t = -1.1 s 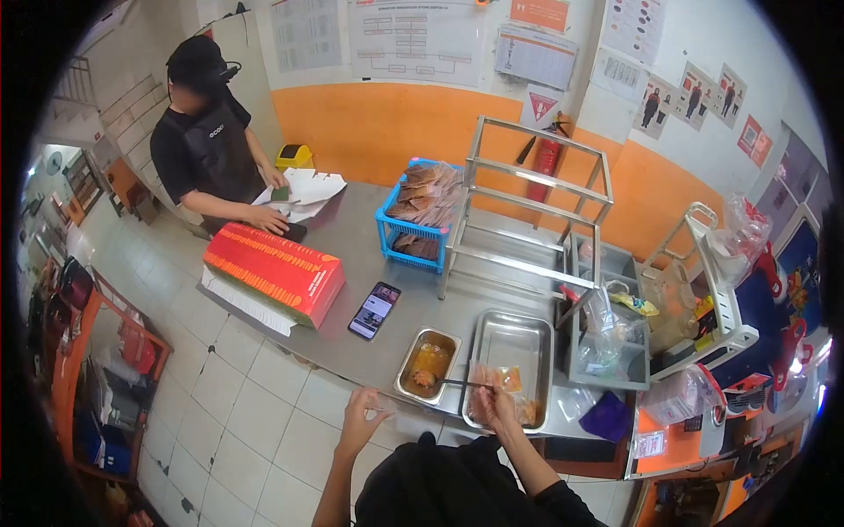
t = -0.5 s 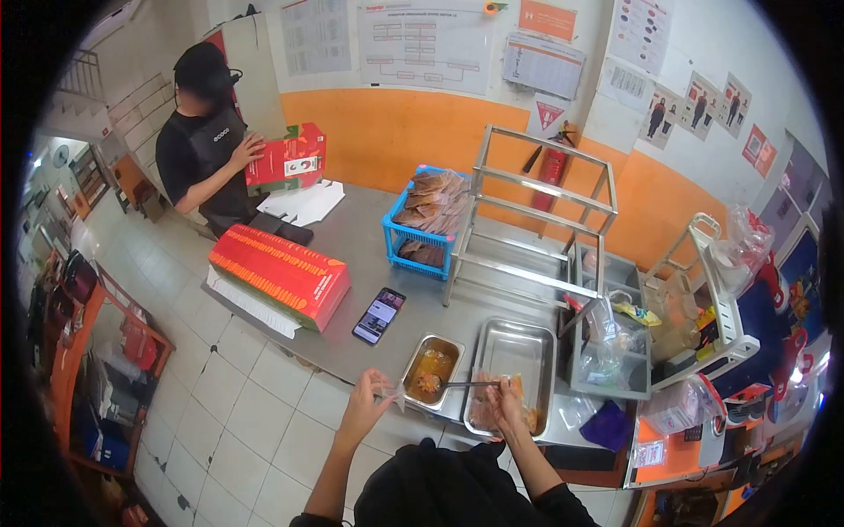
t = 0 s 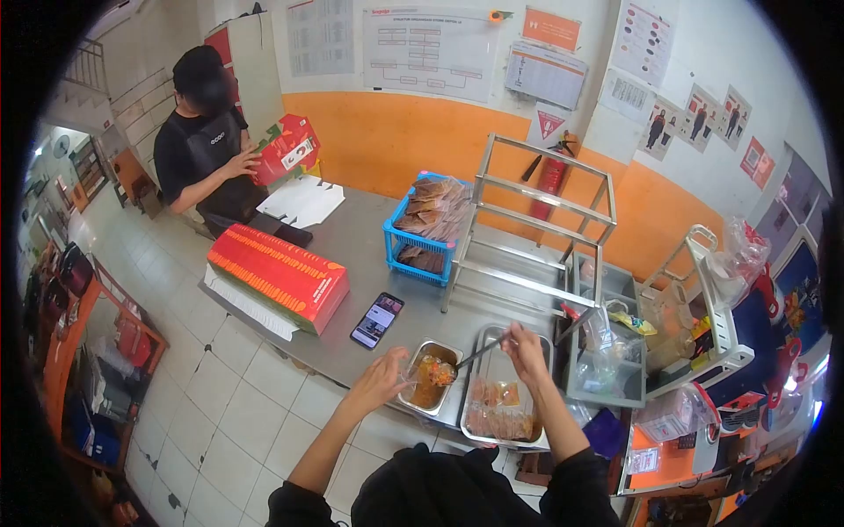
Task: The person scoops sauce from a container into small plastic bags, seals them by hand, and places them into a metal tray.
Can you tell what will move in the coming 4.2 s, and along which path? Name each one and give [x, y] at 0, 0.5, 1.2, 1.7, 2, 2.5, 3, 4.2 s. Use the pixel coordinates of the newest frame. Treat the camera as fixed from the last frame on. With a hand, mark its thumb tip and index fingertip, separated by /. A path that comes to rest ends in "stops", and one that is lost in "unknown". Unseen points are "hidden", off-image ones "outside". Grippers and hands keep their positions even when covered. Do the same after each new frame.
black ladle: [471, 358] [450, 332] [427, 362] [466, 335] [479, 353] [424, 408] stops
small clear plastic bag: [406, 382] [424, 373] [422, 375] [421, 369] [410, 373] [423, 372] [427, 371] [424, 361]
left hand: [408, 384]/[403, 354] [429, 382]/[419, 348] [435, 372]/[411, 339] [432, 375]/[409, 343] [419, 379]/[397, 353] [429, 377]/[401, 351] [411, 367]/[415, 359] [408, 362]/[410, 354]
right hand: [515, 322]/[505, 332] [457, 292]/[461, 303] [427, 378]/[430, 369] [505, 297]/[497, 308] [533, 337]/[524, 342] [440, 374]/[439, 366] [451, 357]/[450, 352] [442, 353]/[442, 349]

